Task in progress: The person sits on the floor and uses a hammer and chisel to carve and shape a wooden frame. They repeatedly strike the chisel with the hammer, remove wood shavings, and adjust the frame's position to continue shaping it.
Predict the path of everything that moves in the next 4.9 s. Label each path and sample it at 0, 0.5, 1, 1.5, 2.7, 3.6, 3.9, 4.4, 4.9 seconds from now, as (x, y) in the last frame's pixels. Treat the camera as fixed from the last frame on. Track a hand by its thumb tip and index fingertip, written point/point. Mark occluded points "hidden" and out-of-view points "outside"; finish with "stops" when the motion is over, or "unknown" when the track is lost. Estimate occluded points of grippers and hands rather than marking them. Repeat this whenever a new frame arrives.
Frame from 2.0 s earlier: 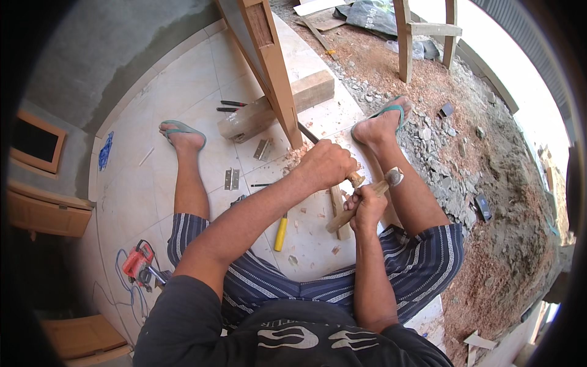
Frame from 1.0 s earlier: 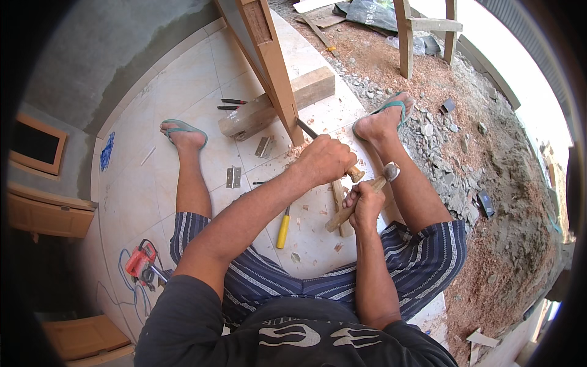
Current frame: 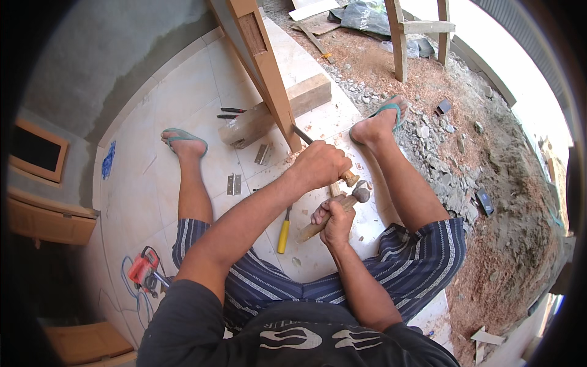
wide chisel with wooden handle: (325, 154) (323, 155) (321, 153) (322, 153) (277, 208) (187, 235) (228, 192) hidden hidden
ball-peen hammer: (336, 211) (331, 214) (336, 214) (347, 204) (341, 200) (325, 220) (348, 240) (341, 188) (363, 199)
left hand: (345, 169)/(337, 168) (340, 169)/(335, 169) (340, 167)/(334, 166) (342, 168)/(336, 166) (272, 196)/(274, 195) (182, 235)/(178, 223) (217, 188)/(214, 180) (285, 161)/(280, 155) (286, 177)/(278, 174)
right hand: (329, 202)/(331, 207) (324, 203)/(325, 208) (328, 202)/(330, 205) (340, 195)/(341, 200) (334, 199)/(337, 202) (317, 209)/(324, 214) (333, 224)/(338, 231) (325, 204)/(328, 210) (363, 170)/(366, 178)

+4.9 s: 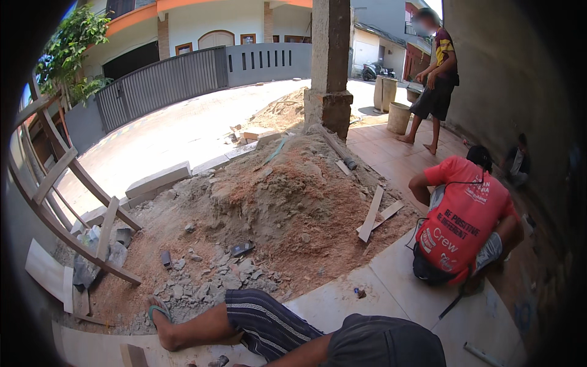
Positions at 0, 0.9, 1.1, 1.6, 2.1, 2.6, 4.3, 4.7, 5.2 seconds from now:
ball-peen hammer: (220, 361) outside outside outside outside (230, 360) hidden (211, 362) (211, 362)
claw hammer: outside outside outside outside outside outside (177, 365) outside outside
right hand: (194, 358)/(204, 354) outside outside outside outside/(231, 362) (225, 364)/(224, 355) outside outside outside

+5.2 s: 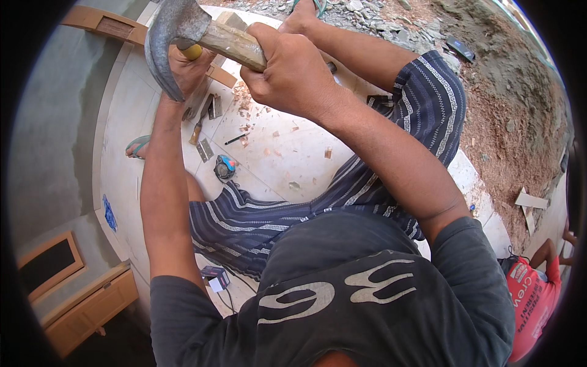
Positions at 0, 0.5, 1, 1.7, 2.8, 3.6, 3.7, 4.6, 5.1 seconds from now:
yellow-handled chisel: (191, 51) (188, 56) (188, 59) (166, 59) (190, 56) (186, 51) (182, 58) (170, 64) (182, 58)
claw hammer: (234, 45) (214, 45) (210, 45) (298, 53) (292, 56) (221, 23) (221, 41) (259, 30) (282, 40)
left hand: (211, 52)/(214, 48) (208, 50)/(210, 45) (206, 50)/(210, 44) (180, 36)/(173, 64) (218, 41)/(205, 63) (208, 46)/(208, 45) (206, 47)/(205, 46) (193, 43)/(190, 61) (212, 40)/(201, 64)
right hand: (247, 69)/(252, 56) (244, 66)/(247, 51) (240, 64)/(246, 52) (294, 73)/(295, 67) (279, 75)/(288, 72) (231, 61)/(239, 44) (236, 62)/(246, 47) (255, 55)/(265, 44) (278, 64)/(288, 60)

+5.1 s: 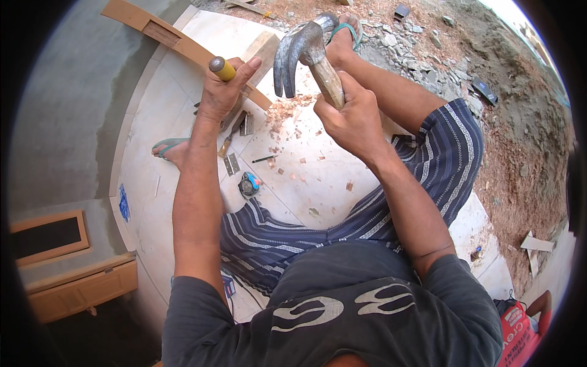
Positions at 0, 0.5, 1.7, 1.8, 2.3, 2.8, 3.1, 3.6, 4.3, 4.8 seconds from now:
yellow-handled chisel: (227, 74) (241, 82) (233, 79) (233, 78) (209, 81) (206, 79) (212, 73) (220, 74) (221, 73) (226, 73)
claw hammer: (327, 80) (282, 85) (264, 79) (263, 80) (316, 86) (336, 87) stops
left hand: (258, 63)/(245, 84) (272, 77)/(273, 72) (261, 69)/(261, 72) (259, 69)/(260, 74) (211, 58)/(217, 81) (226, 57)/(221, 81) (237, 55)/(229, 76) (246, 62)/(240, 76) (247, 62)/(238, 77) (255, 62)/(243, 80)
right hand: (320, 101)/(329, 97) (293, 105)/(297, 87) (282, 101)/(280, 77) (280, 101)/(280, 77) (310, 104)/(317, 97) (327, 101)/(330, 97) (328, 102)/(330, 100) (328, 102)/(331, 100) (328, 102)/(329, 99) (325, 102)/(326, 97)

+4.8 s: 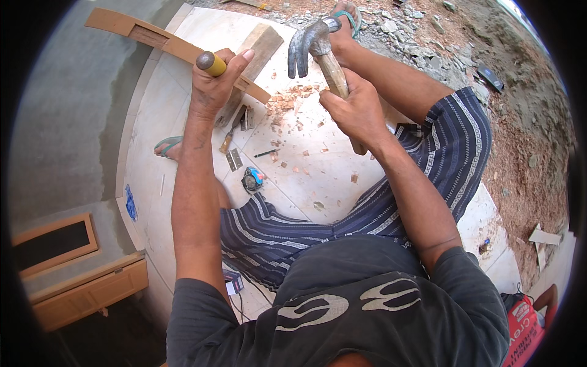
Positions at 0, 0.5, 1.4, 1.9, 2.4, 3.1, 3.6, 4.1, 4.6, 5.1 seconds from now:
yellow-handled chisel: (219, 70) (223, 67) (231, 62) (222, 66) (216, 66) (213, 69) (206, 68) (213, 66) (215, 70) (222, 66)
claw hammer: (334, 77) (301, 82) (278, 57) (247, 59) (228, 54) (236, 49) (335, 67) (332, 64) (322, 67) (316, 62)
left hand: (248, 55)/(237, 75) (266, 72)/(256, 72) (251, 56)/(245, 66) (242, 59)/(243, 56) (233, 55)/(234, 54) (229, 58)/(227, 65) (232, 50)/(227, 70) (239, 54)/(233, 70) (242, 54)/(227, 75) (249, 57)/(237, 71)
right hand: (324, 93)/(325, 87) (302, 102)/(311, 91) (280, 84)/(290, 71) (272, 82)/(279, 68) (259, 76)/(266, 60) (256, 74)/(268, 59) (326, 85)/(326, 73) (324, 86)/(330, 77) (318, 89)/(324, 82) (315, 87)/(321, 77)

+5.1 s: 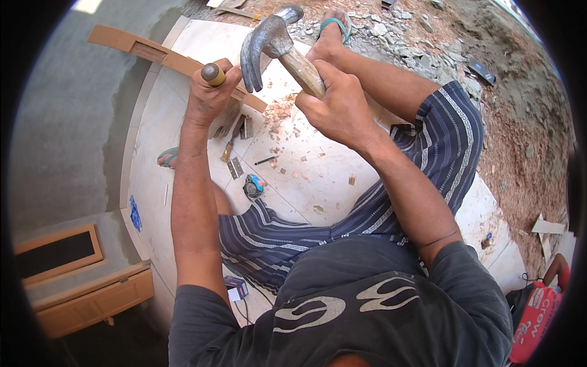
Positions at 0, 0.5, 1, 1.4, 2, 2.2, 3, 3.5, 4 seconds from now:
yellow-handled chisel: (217, 79) (215, 79) (211, 78) (238, 90) (281, 112) (286, 108) (281, 109) (279, 113) (277, 114)
claw hammer: (303, 71) (240, 66) (229, 67) (241, 63) (343, 101) (361, 107) (354, 168) (339, 168) (336, 166)
left hand: (242, 69)/(231, 83) (232, 77)/(232, 71) (233, 69)/(233, 61) (225, 71)/(226, 72) (298, 116)/(283, 108) (306, 118)/(301, 110) (298, 117)/(296, 119) (294, 124)/(291, 126) (293, 122)/(291, 124)
right hand: (303, 94)/(309, 84) (250, 93)/(258, 76) (253, 88)/(262, 72) (252, 90)/(258, 75) (330, 108)/(338, 107) (342, 109)/(351, 108) (341, 154)/(344, 157) (325, 157)/(326, 160) (326, 151)/(325, 156)

